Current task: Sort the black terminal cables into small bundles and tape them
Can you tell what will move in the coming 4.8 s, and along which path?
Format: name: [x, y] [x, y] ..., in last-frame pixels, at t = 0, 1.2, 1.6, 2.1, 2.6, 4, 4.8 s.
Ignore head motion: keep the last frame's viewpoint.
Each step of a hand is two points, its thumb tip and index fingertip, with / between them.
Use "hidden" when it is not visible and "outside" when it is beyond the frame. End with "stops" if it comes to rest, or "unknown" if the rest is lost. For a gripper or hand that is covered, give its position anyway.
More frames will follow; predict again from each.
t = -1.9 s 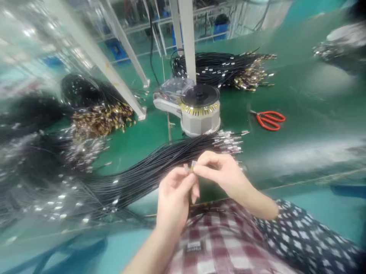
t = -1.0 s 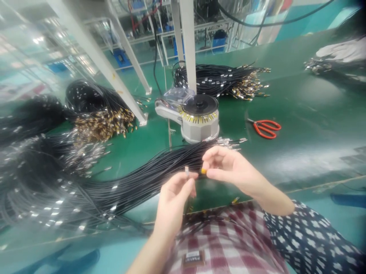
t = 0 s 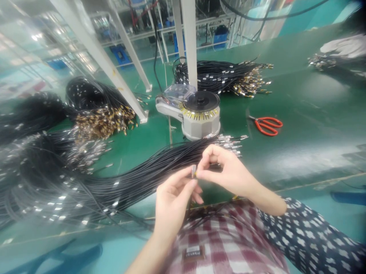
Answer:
black terminal cable: [193, 175] [192, 178] [186, 175] [187, 175] [191, 176] [193, 178] [229, 147]
small yellow tape piece: [196, 176] hidden [187, 172] [189, 174] [191, 172] hidden hidden
left hand: [197, 180]/[194, 169] [195, 178]/[197, 175] [186, 170]/[189, 170] [193, 175]/[188, 169] [195, 175]/[194, 181] [198, 178]/[199, 189] [176, 164]/[171, 151]
right hand: [198, 175]/[207, 166] [197, 176]/[207, 170] [203, 161]/[203, 163] [194, 173]/[195, 177] [193, 171]/[198, 178] [192, 176]/[198, 178] [234, 146]/[230, 151]

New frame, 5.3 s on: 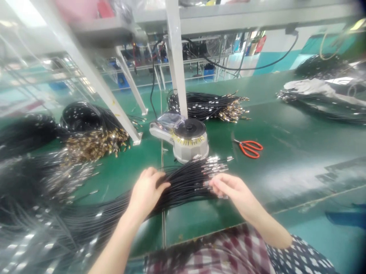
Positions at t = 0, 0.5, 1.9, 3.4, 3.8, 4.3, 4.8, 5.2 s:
small bunch of black cables: [169, 177] [173, 170] [200, 199] [200, 199] [190, 200] [191, 200] [193, 206] [190, 192]
left hand: [166, 180]/[166, 177] [163, 181]/[164, 175] [191, 202]/[196, 196] [156, 236]/[166, 230] [184, 200]/[191, 195] [203, 210]/[201, 214] [205, 212]/[204, 209] [204, 198]/[200, 201]
right hand: [213, 180]/[211, 188] [209, 186]/[209, 195] [179, 212]/[182, 212] [188, 214]/[191, 221] [182, 219]/[187, 205] [199, 168]/[184, 157] [194, 185]/[178, 188] [241, 142]/[236, 140]

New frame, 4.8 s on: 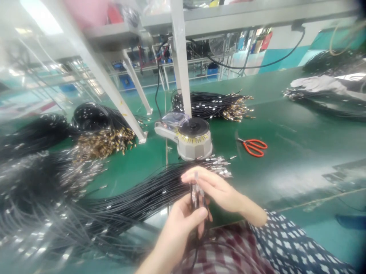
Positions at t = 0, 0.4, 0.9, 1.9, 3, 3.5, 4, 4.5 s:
red-handled scissors: [252, 146] [249, 145] [260, 154] [265, 195] [262, 185] [233, 172] [234, 163] [235, 164]
small bunch of black cables: [197, 200] [194, 188] [196, 190] [201, 194] [202, 195] [201, 196] [199, 192] [199, 191]
left hand: [209, 206]/[207, 205] [207, 193]/[204, 196] [212, 198]/[205, 205] [218, 200]/[209, 211] [217, 201]/[212, 212] [213, 195]/[214, 203] [209, 194]/[208, 201] [210, 193]/[209, 202]
right hand: [198, 181]/[183, 184] [245, 141]/[240, 139] [253, 155]/[251, 156] [258, 191]/[267, 195] [253, 197]/[261, 192] [207, 181]/[211, 180] [212, 174]/[211, 167] [215, 173]/[213, 167]

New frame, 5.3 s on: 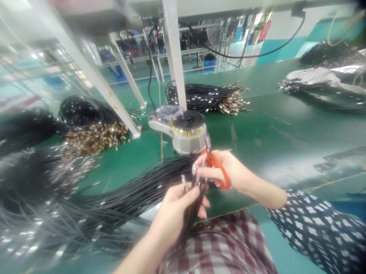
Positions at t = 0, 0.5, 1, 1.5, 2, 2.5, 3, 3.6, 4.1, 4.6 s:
red-handled scissors: [215, 165] [215, 167] [213, 169] [256, 150] [250, 152] stops
small bunch of black cables: [194, 192] [195, 192] [196, 194] [198, 188] [201, 187] [193, 188] [181, 189] [180, 188] [97, 207] [166, 194]
black terminal cable: hidden hidden hidden hidden hidden hidden hidden [198, 177] [198, 194] [187, 193]
left hand: [203, 187]/[206, 194] [204, 188]/[207, 197] [206, 194]/[206, 197] [203, 189]/[203, 185] [204, 188]/[202, 186] [193, 185]/[197, 185] [200, 201]/[195, 202] [198, 196]/[195, 193] [133, 195]/[144, 208] [190, 193]/[187, 200]
right hand: [194, 173]/[197, 168] [195, 175]/[195, 169] [193, 170]/[192, 172] [246, 148]/[250, 150] [218, 171]/[215, 158] [197, 176]/[195, 178] [200, 180]/[199, 176] [191, 191]/[189, 180] [196, 198]/[200, 189] [189, 196]/[190, 197]

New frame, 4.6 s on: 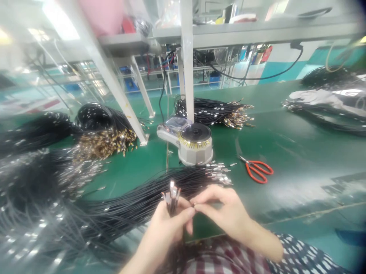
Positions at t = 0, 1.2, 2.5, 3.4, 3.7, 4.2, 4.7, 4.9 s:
small bunch of black cables: [172, 204] [165, 197] [165, 211] [161, 211] [159, 208] [158, 211] [164, 205] [173, 209]
black terminal cable: [193, 205] [188, 196] [185, 201] [183, 201] [180, 198] [182, 202] [182, 207] [186, 225]
small yellow tape piece: hidden [203, 143] [185, 200] [185, 199] [180, 198] [182, 202] [182, 206] hidden
small yellow tape piece: hidden [210, 138] hidden hidden [191, 194] hidden hidden hidden
left hand: [196, 205]/[192, 213] [189, 197]/[188, 203] [187, 206]/[186, 196] [184, 206]/[180, 207] [182, 203]/[179, 205] [182, 204]/[182, 208] [186, 209]/[185, 219] [187, 227]/[185, 233]
right hand: [194, 208]/[195, 209] [200, 141]/[209, 140] [187, 201]/[190, 205] [188, 195]/[188, 204] [191, 188]/[185, 190] [184, 197]/[188, 205] [181, 207]/[180, 205] [186, 235]/[184, 226]

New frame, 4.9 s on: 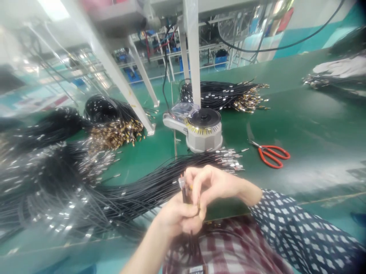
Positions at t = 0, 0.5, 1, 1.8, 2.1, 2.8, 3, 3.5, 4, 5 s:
small bunch of black cables: [185, 193] [198, 186] [186, 181] [184, 190] [185, 191] [185, 192] [184, 193] [178, 188] [176, 187] [181, 185]
black terminal cable: hidden hidden [204, 185] [200, 186] [202, 187] [203, 187] [202, 188] [197, 184] stops
small yellow tape piece: hidden hidden [202, 171] [202, 186] [203, 186] [203, 186] [202, 186] [198, 184] [196, 182] hidden
left hand: [200, 209]/[198, 214] [210, 193]/[211, 196] [199, 183]/[200, 189] [203, 192]/[199, 182] [204, 193]/[201, 182] [205, 195]/[202, 184] [204, 194]/[200, 183] [195, 184]/[195, 190] [194, 183]/[192, 186] [201, 189]/[196, 195]
right hand: [200, 216]/[197, 208] [206, 175]/[208, 176] [203, 178]/[208, 185] [203, 187]/[208, 175] [205, 188]/[211, 177] [208, 189]/[210, 177] [208, 188]/[209, 177] [207, 172]/[209, 171] [199, 181]/[202, 187] [194, 183]/[199, 186]

